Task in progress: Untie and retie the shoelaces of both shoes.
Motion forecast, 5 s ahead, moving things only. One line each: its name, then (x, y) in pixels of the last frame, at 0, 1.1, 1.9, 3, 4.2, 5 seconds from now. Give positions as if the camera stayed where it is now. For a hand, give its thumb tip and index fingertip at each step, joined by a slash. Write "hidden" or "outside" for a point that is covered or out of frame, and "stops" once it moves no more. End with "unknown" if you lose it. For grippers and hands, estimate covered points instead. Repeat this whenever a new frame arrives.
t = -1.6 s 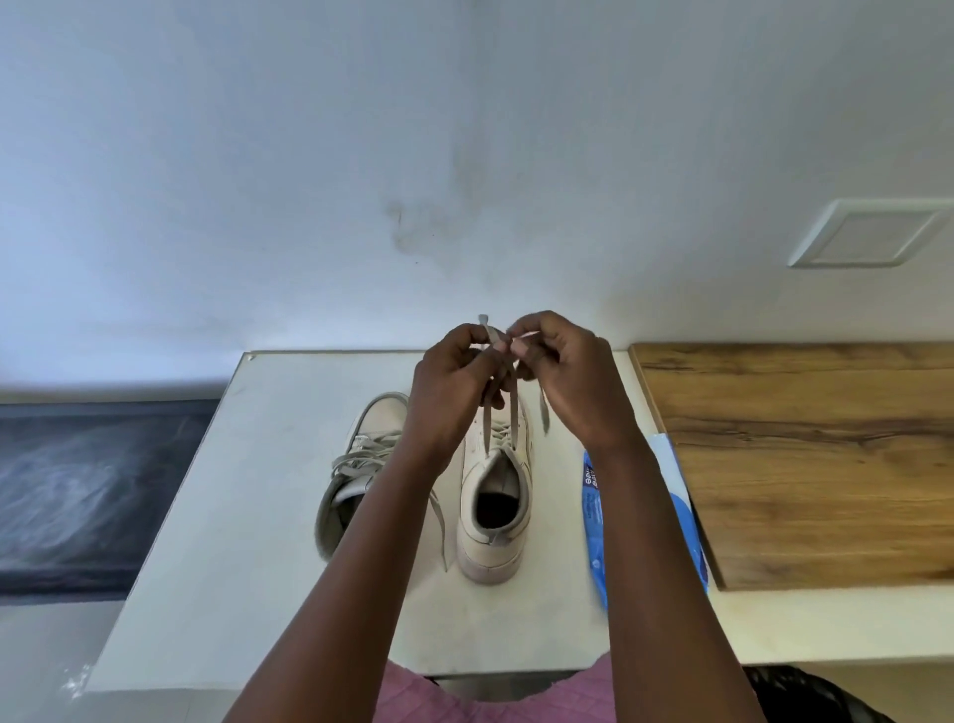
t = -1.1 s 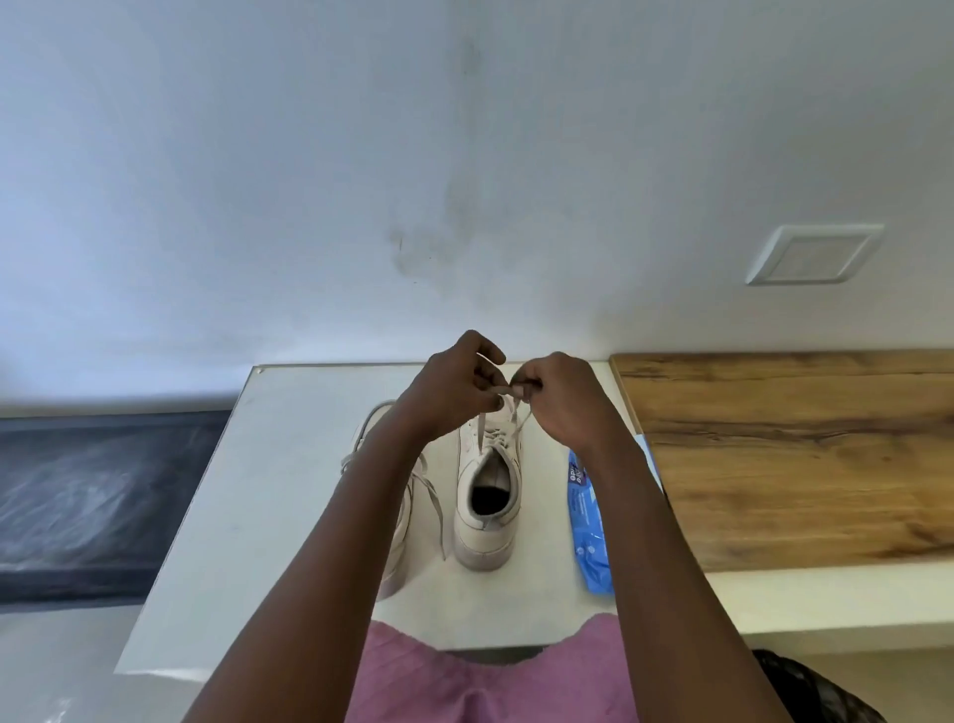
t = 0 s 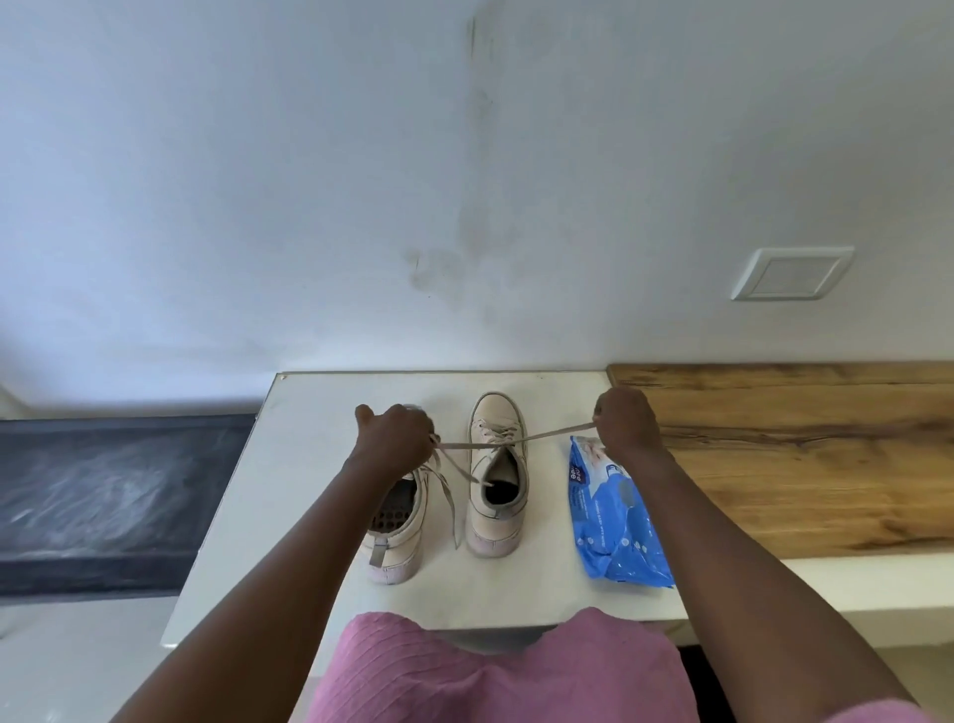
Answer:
left hand: (419, 432)/(429, 438) (466, 462)/(479, 462) (484, 436)/(503, 428) (506, 433)/(509, 430) (504, 444)/(499, 427) (512, 447)/(507, 417)
right hand: (608, 415)/(599, 416) (535, 447)/(524, 453) (515, 430)/(513, 423) (487, 416)/(497, 411) (506, 424)/(501, 416) (519, 440)/(506, 438)

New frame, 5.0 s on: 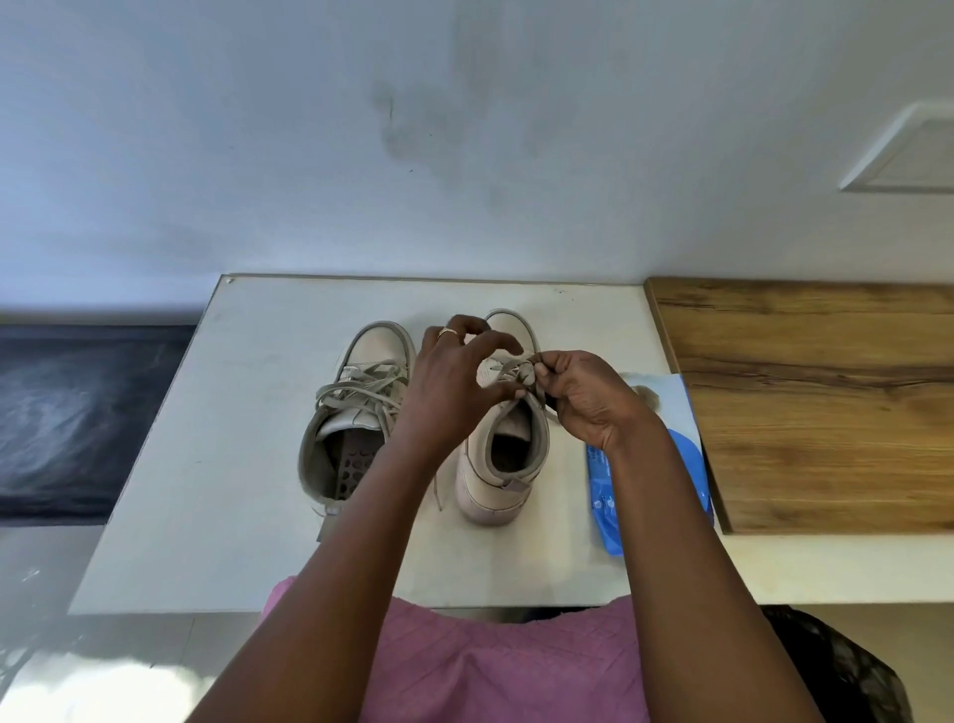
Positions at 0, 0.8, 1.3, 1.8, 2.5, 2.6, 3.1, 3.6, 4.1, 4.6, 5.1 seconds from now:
left hand: (520, 387)/(515, 346) (527, 374)/(511, 385) (537, 370)/(502, 389) (511, 402)/(478, 417) (520, 404)/(483, 412) (503, 381)/(488, 379) (498, 361)/(498, 385) (492, 362)/(515, 352) (505, 354)/(503, 344) (508, 355)/(513, 359) (511, 358)/(521, 359)
right hand: (529, 375)/(512, 373) (522, 375)/(514, 369) (526, 376)/(515, 369) (544, 359)/(519, 356) (526, 368)/(520, 361) (535, 370)/(538, 358) (534, 366)/(534, 377) (545, 356)/(535, 352) (532, 349)/(527, 337) (514, 349)/(524, 336) (510, 351)/(518, 337)

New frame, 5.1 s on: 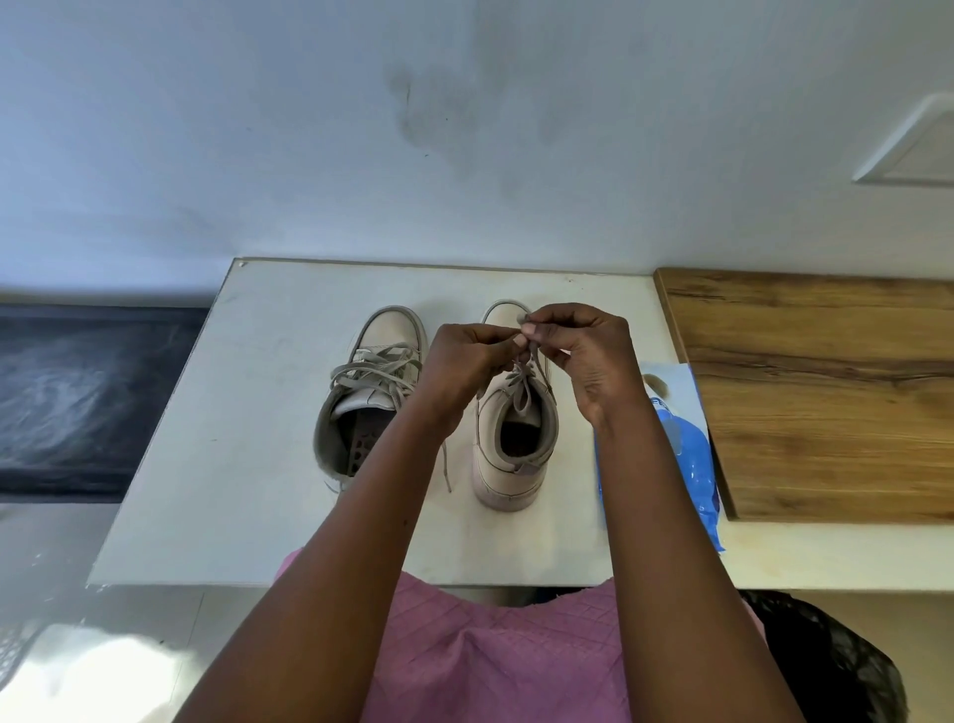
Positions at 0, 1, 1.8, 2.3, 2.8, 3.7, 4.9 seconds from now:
beige shoelace: (523, 362) (519, 350) (531, 364) (539, 364) (535, 356) (545, 361) (524, 377)
left hand: (523, 341)/(533, 343) (523, 355)/(505, 326) (532, 353)/(508, 353) (540, 359)/(530, 356) (545, 355)/(529, 381) (531, 353)/(513, 365) (506, 381)/(508, 397)
right hand: (523, 335)/(531, 321) (523, 340)/(520, 326) (535, 361)/(516, 357) (537, 360)/(517, 358) (544, 378)/(526, 370) (542, 376)/(523, 362) (557, 360)/(549, 367)

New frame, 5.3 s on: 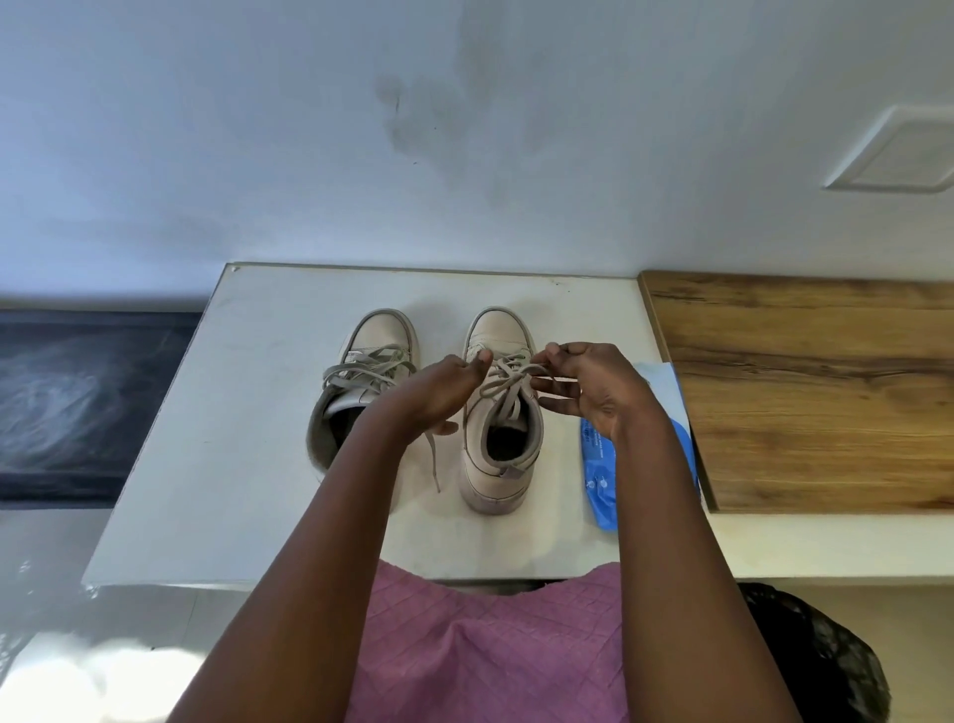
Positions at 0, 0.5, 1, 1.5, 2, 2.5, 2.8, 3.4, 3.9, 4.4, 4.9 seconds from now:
beige sneaker: (501, 411) (526, 392) (542, 373) stops
beige sneaker: (356, 397) (356, 397) (356, 397) (378, 416) (412, 413) stops
beige shoelace: (513, 374) (539, 355) (548, 349) stops
beige shoelace: (370, 370) (370, 370) (370, 370) (379, 377) (408, 377) stops
left hand: (492, 348)/(482, 374) (504, 318)/(506, 352) (394, 338)/(383, 326) (373, 381)/(371, 375) (322, 371)/(329, 372) (391, 363)/(399, 357) (385, 358)/(402, 359) (391, 378)/(397, 367) (375, 370)/(395, 365) stops
right hand: (542, 349)/(532, 360) (574, 324)/(560, 329) (465, 326)/(466, 306) (409, 396)/(407, 388) (470, 338)/(471, 346) (439, 358)/(438, 347) (457, 353)/(445, 348) (450, 375)/(432, 364) (459, 360)/(434, 355) (455, 362)/(439, 357) (458, 368)/(438, 362)

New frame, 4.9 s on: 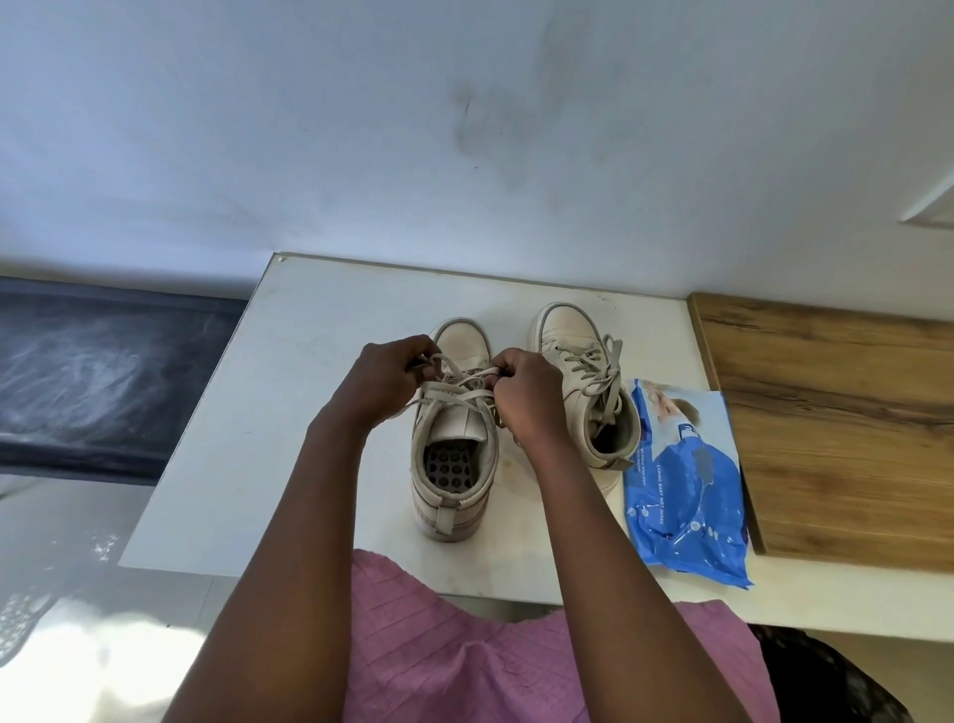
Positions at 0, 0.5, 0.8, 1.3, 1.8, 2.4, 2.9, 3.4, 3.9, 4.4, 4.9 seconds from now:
left hand: (423, 368)/(441, 368) (424, 375)/(442, 375) (432, 372)/(439, 369) (436, 394)/(442, 384) (404, 363)/(422, 366) (411, 368)/(422, 370) (429, 379)/(433, 380) (434, 405)/(430, 398) (432, 378)/(439, 379) (444, 405)/(447, 389) (414, 362)/(424, 364)
right hand: (503, 380)/(482, 372) (500, 381)/(477, 369) (496, 370)/(492, 370) (482, 386)/(473, 374) (508, 362)/(502, 361) (509, 370)/(498, 366) (483, 384)/(477, 380) (512, 404)/(484, 397) (508, 387)/(475, 381) (505, 421)/(479, 398) (506, 392)/(484, 377)

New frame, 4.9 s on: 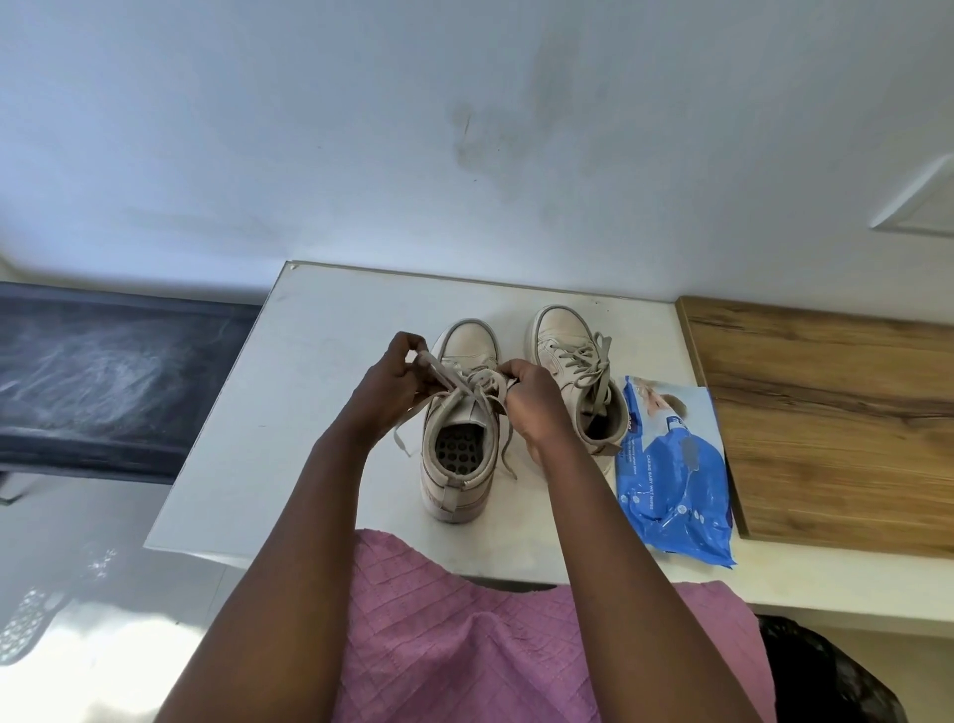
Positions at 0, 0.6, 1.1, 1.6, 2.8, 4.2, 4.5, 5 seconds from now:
left hand: (419, 358)/(429, 359) (449, 393)/(459, 381) (445, 388)/(444, 376) (426, 384)/(433, 378) (440, 394)/(430, 400) (290, 359)/(263, 380) (454, 379)/(445, 377) (397, 375)/(413, 384)
right hand: (505, 387)/(484, 373) (521, 413)/(505, 374) (509, 403)/(500, 360) (523, 394)/(518, 354) (488, 398)/(507, 386) (621, 350)/(598, 345) (489, 389)/(479, 383) (505, 397)/(491, 395)

